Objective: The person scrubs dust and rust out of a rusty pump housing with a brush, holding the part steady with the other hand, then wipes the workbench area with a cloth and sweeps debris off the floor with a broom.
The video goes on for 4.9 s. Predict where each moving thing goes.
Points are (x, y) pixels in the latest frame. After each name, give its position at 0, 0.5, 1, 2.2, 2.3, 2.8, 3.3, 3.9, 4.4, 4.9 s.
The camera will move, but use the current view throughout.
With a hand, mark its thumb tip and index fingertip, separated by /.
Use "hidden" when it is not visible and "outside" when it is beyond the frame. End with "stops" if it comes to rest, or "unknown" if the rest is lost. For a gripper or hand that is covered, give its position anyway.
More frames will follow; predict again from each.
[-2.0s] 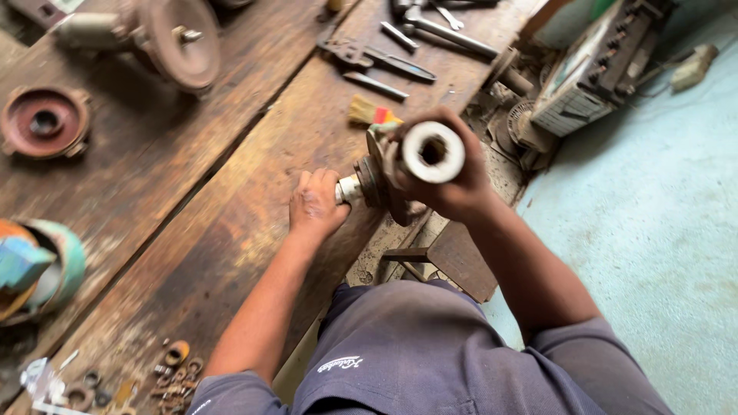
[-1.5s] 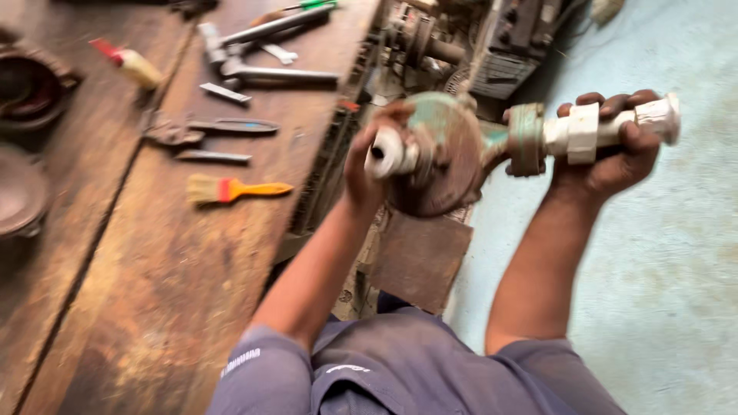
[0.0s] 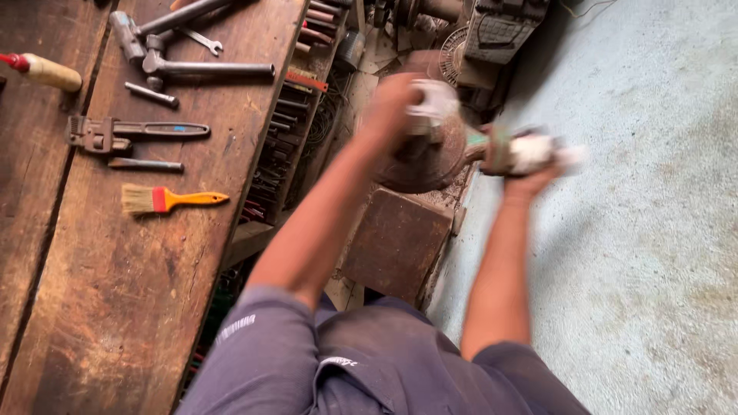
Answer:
rusty pump housing with white pipe fittings: (429, 144) (411, 128) (350, 225) (31, 391) (44, 384) (73, 360) (74, 349) stops
paintbrush with yellow-orange handle: (168, 199) (168, 199) (168, 199) (168, 199) (168, 199) (168, 199) (168, 235) (102, 375) (82, 352) (99, 363)
left hand: (431, 87)/(438, 87) (476, 138)/(485, 117) (269, 155)/(299, 180) outside outside outside outside outside outside outside
right hand: (561, 132)/(560, 125) (513, 146)/(509, 134) (329, 268)/(356, 224) (118, 355)/(105, 320) (196, 328)/(198, 304) (259, 223)/(257, 203) (215, 234)/(208, 220) (156, 337)/(133, 339) (125, 322)/(109, 327) (148, 328)/(136, 325)

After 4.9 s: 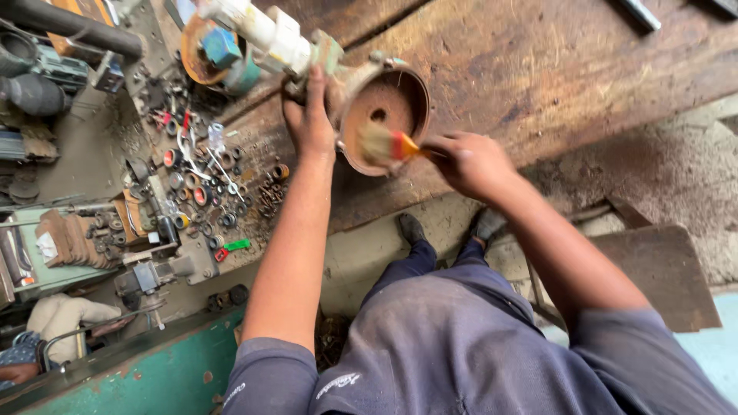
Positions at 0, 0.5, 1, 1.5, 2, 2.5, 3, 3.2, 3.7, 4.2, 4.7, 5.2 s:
rusty pump housing with white pipe fittings: (371, 115) (370, 112) (369, 107) (375, 108) (378, 108) (374, 110) (364, 125) (365, 125) (357, 128) (376, 132) (361, 134) (359, 133)
paintbrush with yellow-orange handle: (402, 145) (434, 141) (412, 95) (428, 110) (429, 122) (426, 144) (427, 136) (424, 145) (422, 147) (410, 151) (388, 151) (381, 145)
left hand: (315, 74)/(308, 61) (314, 66)/(305, 53) (316, 58)/(307, 41) (342, 77)/(330, 39) (367, 84)/(357, 42) (376, 102)/(367, 58) (362, 126)/(363, 91) (359, 130)/(363, 96) (341, 133)/(347, 95) (317, 140)/(331, 139) (296, 143)/(312, 129) (293, 139)/(307, 125)
right hand: (434, 151)/(427, 139) (466, 177)/(457, 149) (431, 138)/(420, 108) (440, 160)/(440, 119) (437, 155)/(446, 127) (430, 144)/(443, 142) (424, 147)/(438, 147) (433, 143)/(443, 149) (434, 132)/(443, 135) (412, 140)/(423, 141) (387, 144)/(400, 143) (380, 139)/(394, 134)

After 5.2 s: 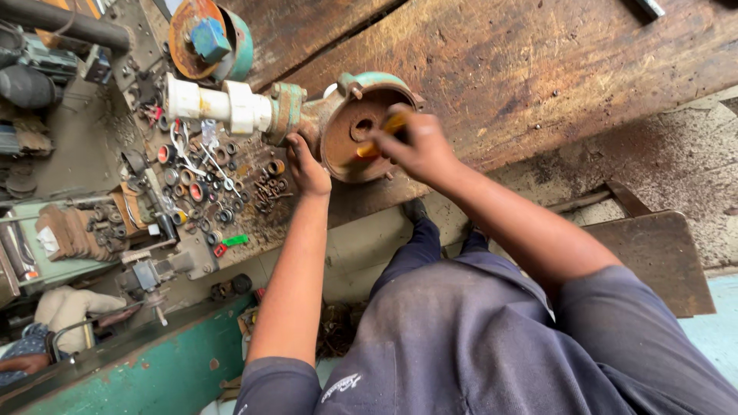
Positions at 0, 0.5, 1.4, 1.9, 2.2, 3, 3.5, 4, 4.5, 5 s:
rusty pump housing with white pipe fittings: (355, 124) (361, 119) (364, 116) (259, 188) (301, 155) (612, 228) outside outside outside (665, 171)
paintbrush with yellow-orange handle: (378, 138) (384, 134) (541, 46) stops
left hand: (288, 133)/(302, 117) (302, 121)/(327, 123) (315, 123)/(331, 81) (356, 155)/(396, 165) (366, 142)/(408, 145) (655, 175)/(646, 141) outside outside outside (664, 108)/(652, 73)
right hand: (376, 132)/(391, 127) (375, 135)/(389, 116) (579, 94)/(668, 48) (213, 126)/(153, 73) (294, 93)/(286, 53) outside outside outside outside outside

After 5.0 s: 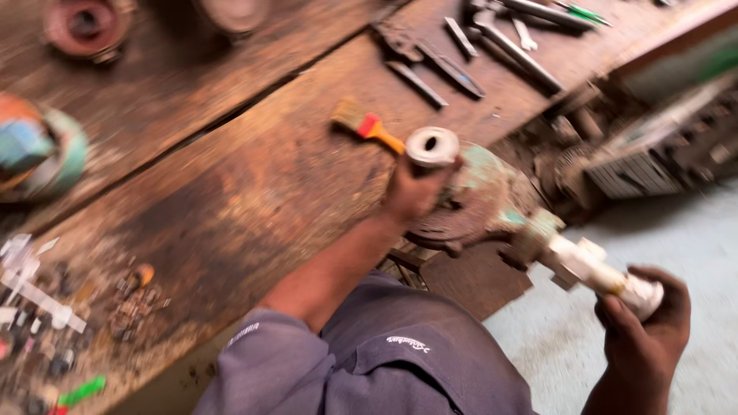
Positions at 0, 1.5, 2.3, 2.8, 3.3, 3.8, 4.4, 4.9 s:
rusty pump housing with white pipe fittings: (473, 202) (157, 112) (175, 133) stops
left hand: (459, 163)/(445, 142) (196, 117)/(155, 80) (139, 148)/(119, 129) (217, 269)/(307, 210) (248, 354)/(328, 280) (195, 397)/(241, 351) outside outside
right hand: (611, 304)/(639, 282) outside (353, 234)/(360, 216) (299, 329)/(269, 288) (344, 263)/(346, 228) (345, 364)/(346, 338) (371, 372)/(382, 353) (369, 350)/(380, 338)

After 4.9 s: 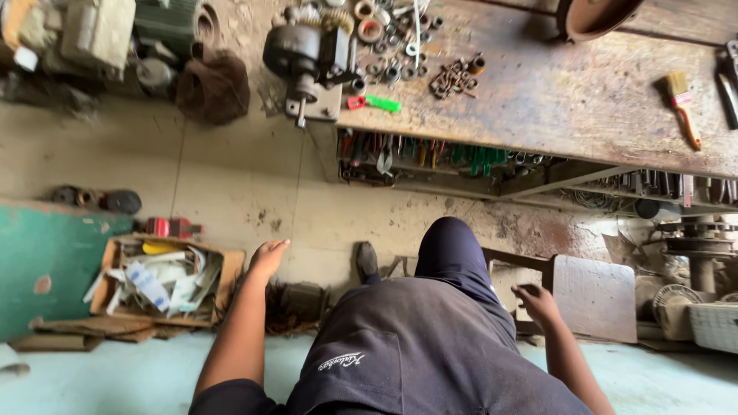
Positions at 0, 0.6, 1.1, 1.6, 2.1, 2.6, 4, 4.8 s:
dark dirty cloth: hidden hidden hidden hidden hidden hidden outside (658, 292)
left hand: (295, 231)/(285, 247) (343, 258)/(336, 263) (430, 223)/(420, 216) (583, 188)/(584, 167) (579, 171)/(584, 149) (649, 85)/(657, 72) (675, 78)/(675, 66) (648, 168)/(653, 152)
right hand: (505, 278)/(509, 280) (495, 245)/(502, 242) (523, 297)/(520, 303) (558, 315)/(551, 323) (597, 257)/(597, 259) (729, 179)/outside outside (640, 284)/(637, 280)

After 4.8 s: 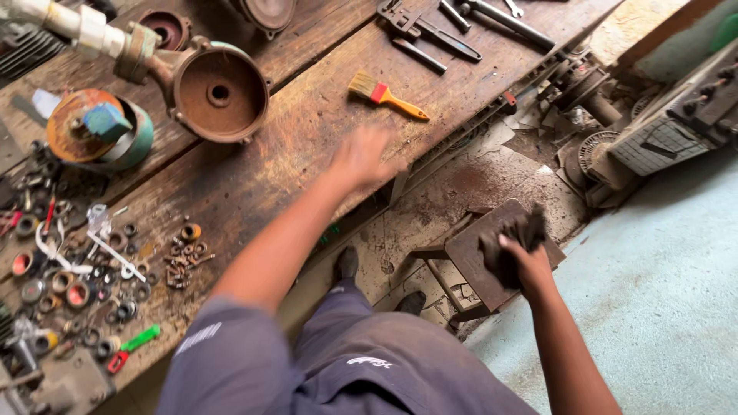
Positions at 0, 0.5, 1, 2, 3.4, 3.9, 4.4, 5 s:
paintbrush with yellow-orange handle: (386, 97) (402, 116) (366, 105) (246, 70) (324, 155) (330, 162) stops
dark dirty cloth: (514, 244) (372, 243) (301, 168) (286, 236) (565, 170) (402, 198) (351, 137) (350, 64)
pipe wrench: (427, 29) (427, 29) (427, 29) (427, 29) (427, 29) (436, 44) (452, 11) (443, 16)
left hand: (404, 166)/(402, 142) (389, 105)/(399, 102) unknown
right hand: (503, 239)/(505, 228) (375, 257)/(378, 231) (329, 177)/(322, 161) (302, 242)/(296, 236) (565, 179)/(580, 162) (404, 221)/(404, 187) (355, 170)/(344, 135) (369, 73)/(367, 58)

